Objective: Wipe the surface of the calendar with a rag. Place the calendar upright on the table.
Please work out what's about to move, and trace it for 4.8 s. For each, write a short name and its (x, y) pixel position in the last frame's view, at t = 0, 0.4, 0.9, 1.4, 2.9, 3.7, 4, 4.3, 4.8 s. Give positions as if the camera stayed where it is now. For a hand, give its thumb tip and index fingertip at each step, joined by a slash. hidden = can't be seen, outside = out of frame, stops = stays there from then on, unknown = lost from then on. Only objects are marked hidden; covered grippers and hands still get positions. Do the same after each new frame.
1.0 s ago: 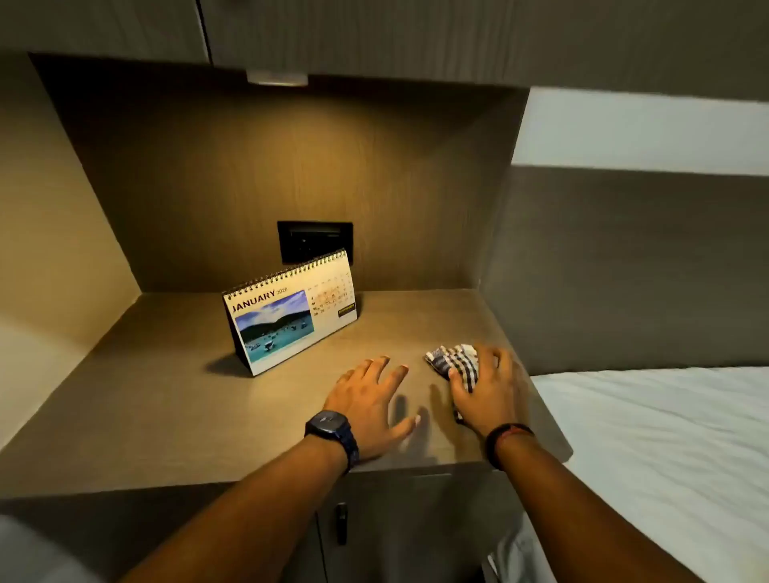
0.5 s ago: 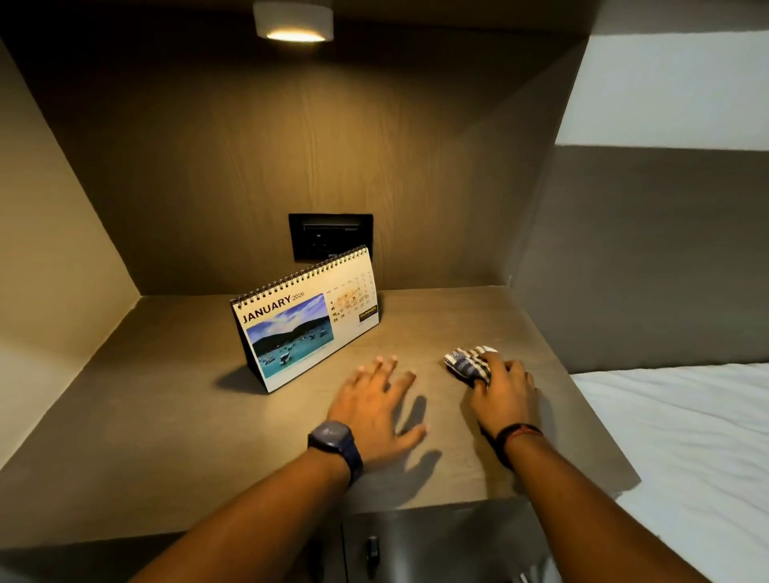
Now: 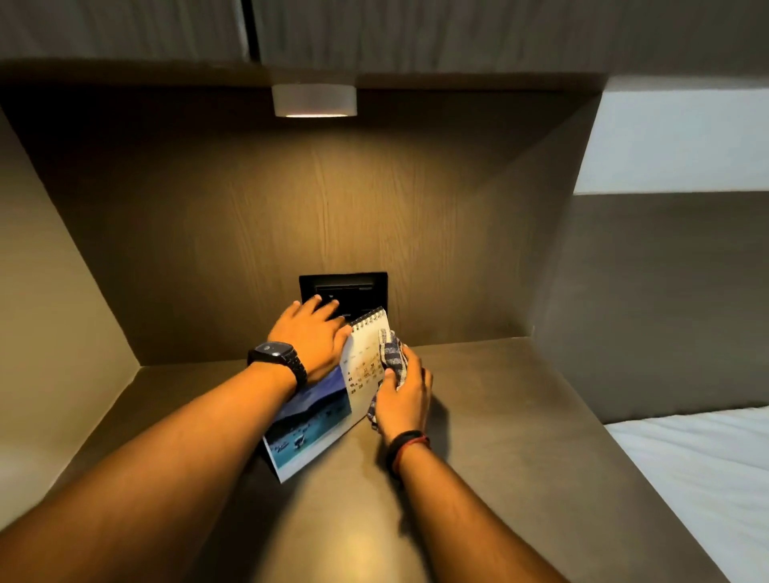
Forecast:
spiral-bound desk calendar: (334, 392) (329, 393) (330, 392) (330, 390) (327, 389) stops
black and white checkered rag: (390, 361) (353, 373) (347, 383) (347, 392) (349, 371) (318, 406) (387, 411) (509, 423) (527, 453)
left hand: (347, 326)/(345, 310) (351, 332)/(345, 312) (351, 333)/(344, 305) (352, 335)/(347, 303) (357, 349)/(359, 304) (352, 350)/(357, 303) (365, 352)/(357, 294) (453, 429)/(441, 360) (493, 510)/(454, 433)
right hand: (391, 372)/(400, 344) (352, 402)/(364, 365) (349, 411)/(360, 372) (358, 408)/(368, 375) (360, 392)/(366, 356) (335, 422)/(325, 395) (407, 428)/(392, 389) (519, 440)/(508, 399) (501, 454)/(528, 415)

